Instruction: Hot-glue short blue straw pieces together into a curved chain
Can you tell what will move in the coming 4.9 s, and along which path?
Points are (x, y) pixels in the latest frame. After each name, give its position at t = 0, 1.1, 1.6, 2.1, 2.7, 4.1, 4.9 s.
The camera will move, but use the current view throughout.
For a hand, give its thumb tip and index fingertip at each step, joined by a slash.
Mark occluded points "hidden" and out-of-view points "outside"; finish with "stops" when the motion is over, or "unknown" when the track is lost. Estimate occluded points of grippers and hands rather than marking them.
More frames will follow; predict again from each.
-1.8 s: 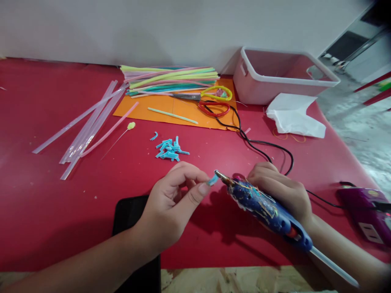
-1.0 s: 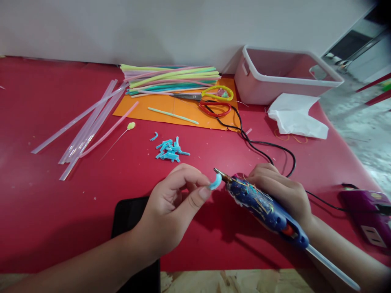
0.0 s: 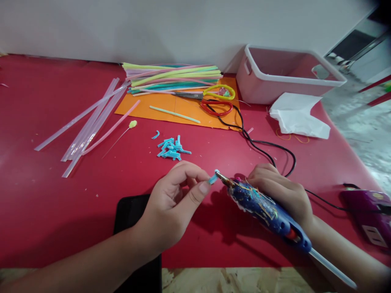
blue hot glue gun: (264, 210) (276, 210) (266, 217) (264, 221) (265, 221) (267, 219) (236, 176)
short blue fuzzy piece: (214, 178) (216, 181) (217, 183) (216, 181) (216, 183) (216, 185) (224, 194)
left hand: (211, 182)/(210, 186) (208, 185)/(211, 189) (207, 189)/(213, 194) (205, 189)/(211, 194) (205, 189)/(211, 193) (208, 189)/(214, 196) (212, 197)/(220, 201)
right hand: (246, 196)/(243, 196) (250, 194)/(251, 197) (253, 196)/(246, 198) (252, 194)/(245, 195) (253, 195)/(247, 195) (252, 196)/(245, 196) (248, 186)/(238, 170)

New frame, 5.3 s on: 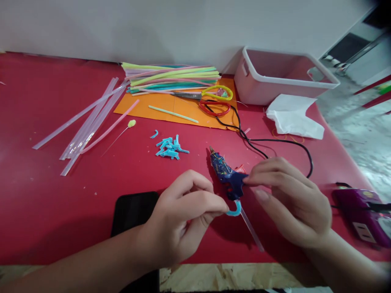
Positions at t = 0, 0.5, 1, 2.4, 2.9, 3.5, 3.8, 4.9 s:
blue hot glue gun: (230, 177) (230, 177) (230, 177) (230, 177) (230, 177) (237, 170) (269, 208) (269, 215)
short blue fuzzy piece: (235, 211) (244, 225) (241, 229) (243, 236) (233, 206) (207, 170) (210, 170) (213, 173)
left hand: (215, 206)/(230, 216) (223, 217)/(236, 223) (229, 221)/(234, 228) (227, 220)/(234, 231) (220, 200)/(223, 206) (211, 175)/(200, 183) (209, 177)/(201, 183) (207, 181)/(208, 184)
right hand: (255, 191)/(243, 184) (245, 233)/(241, 228) (237, 242)/(241, 237) (250, 234)/(249, 241) (255, 188)/(245, 195) (247, 184)/(240, 168) (249, 199)/(248, 194) (252, 201)/(249, 198)

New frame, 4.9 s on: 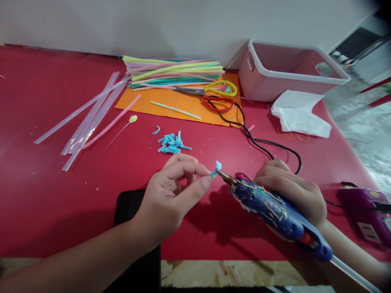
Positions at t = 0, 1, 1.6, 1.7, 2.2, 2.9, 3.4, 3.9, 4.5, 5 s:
blue hot glue gun: (275, 213) (282, 216) (289, 209) (301, 215) (285, 209) (289, 215) (298, 214) (295, 212) (240, 167) (240, 167)
short blue fuzzy piece: (216, 169) (219, 173) (226, 185) (223, 182) (226, 184) (225, 186) (226, 188) (224, 187) (237, 202) (247, 225)
left hand: (210, 178)/(211, 181) (208, 184)/(213, 183) (214, 189)/(217, 192) (212, 186)/(216, 189) (216, 189)/(217, 192) (217, 192)/(217, 195) (217, 192)/(217, 197) (217, 194)/(216, 199) (216, 195)/(228, 201) (221, 210)/(235, 220)
right hand: (256, 199)/(253, 196) (265, 200)/(256, 197) (260, 196)/(259, 192) (265, 197)/(263, 192) (258, 196)/(258, 194) (249, 213)/(241, 211) (253, 210)/(245, 206) (250, 206)/(247, 203) (254, 187)/(244, 174) (246, 240)/(246, 229)

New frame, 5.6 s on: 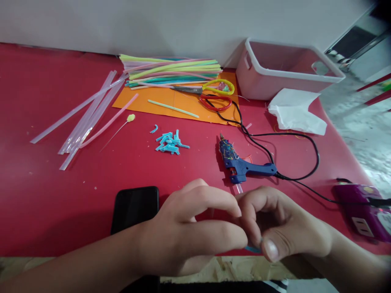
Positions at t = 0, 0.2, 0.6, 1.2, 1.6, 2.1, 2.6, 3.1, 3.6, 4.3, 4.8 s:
blue hot glue gun: (236, 164) (236, 164) (236, 164) (236, 164) (236, 164) (236, 164) (236, 164) (236, 164) (238, 166) (281, 180) (258, 205)
short blue fuzzy piece: (253, 249) (253, 251) (250, 236) (248, 240) (249, 244) (246, 234) (243, 240) (247, 242) (227, 185) (206, 161) (209, 165)
left hand: (221, 229)/(236, 246) (234, 233)/(239, 250) (217, 216)/(238, 234) (215, 221)/(239, 239) (221, 226)/(239, 247) (247, 253)/(245, 230) (233, 224)/(235, 238) (220, 221)/(237, 240) (220, 188)/(218, 193) (209, 165)/(199, 175) (208, 168)/(202, 174)
right hand: (273, 277)/(255, 246) (270, 259)/(253, 247) (258, 214)/(241, 222) (257, 256)/(245, 243) (253, 233)/(245, 243) (256, 239)/(249, 234) (257, 260)/(250, 245) (248, 235)/(247, 242) (254, 172)/(244, 165) (256, 176)/(259, 167) (252, 184)/(247, 185)

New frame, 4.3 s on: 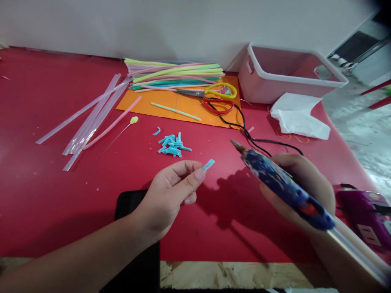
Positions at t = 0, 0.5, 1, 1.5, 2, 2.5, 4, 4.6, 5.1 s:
blue hot glue gun: (285, 186) (261, 211) (258, 211) (262, 211) (264, 212) (278, 211) (281, 226) (292, 220) (238, 175)
short blue fuzzy piece: (209, 165) (212, 169) (213, 171) (214, 174) (217, 177) (220, 182) (221, 188) (223, 193) (233, 202)
left hand: (212, 169)/(202, 179) (211, 172)/(205, 178) (211, 175)/(204, 180) (213, 177)/(207, 182) (215, 182)/(209, 186) (216, 185)/(215, 187) (221, 192)/(211, 197) (223, 193)/(211, 200) (212, 193)/(223, 202)
right hand: (259, 180)/(262, 172) (255, 189)/(249, 190) (255, 187)/(248, 189) (258, 185)/(251, 189) (258, 186)/(253, 188) (257, 188)/(256, 192) (254, 200)/(255, 203) (256, 194)/(259, 196) (257, 184)/(243, 165)

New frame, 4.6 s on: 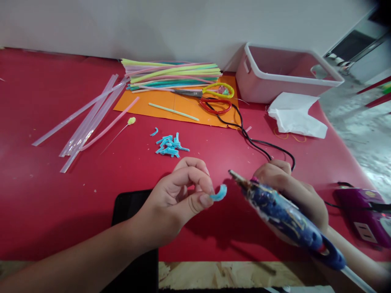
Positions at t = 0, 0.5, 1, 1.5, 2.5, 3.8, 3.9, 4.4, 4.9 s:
blue hot glue gun: (288, 220) (235, 175) stops
short blue fuzzy piece: (220, 194) (230, 202) (234, 207) (234, 209) (198, 187) hidden hidden hidden hidden
left hand: (219, 193)/(208, 201) (209, 193)/(219, 203) (214, 202)/(225, 209) (217, 203)/(226, 209) (172, 168)/(185, 162) (223, 193)/(224, 198) (227, 199)/(229, 205) (222, 199)/(224, 204) (221, 199)/(221, 210)
right hand: (253, 194)/(256, 196) (255, 184)/(241, 165) (235, 208)/(237, 198) (237, 206)/(234, 201) (258, 164)/(247, 158) (242, 195)/(242, 190) (239, 199)/(238, 197) (236, 192)/(236, 195) (235, 192)/(239, 198)

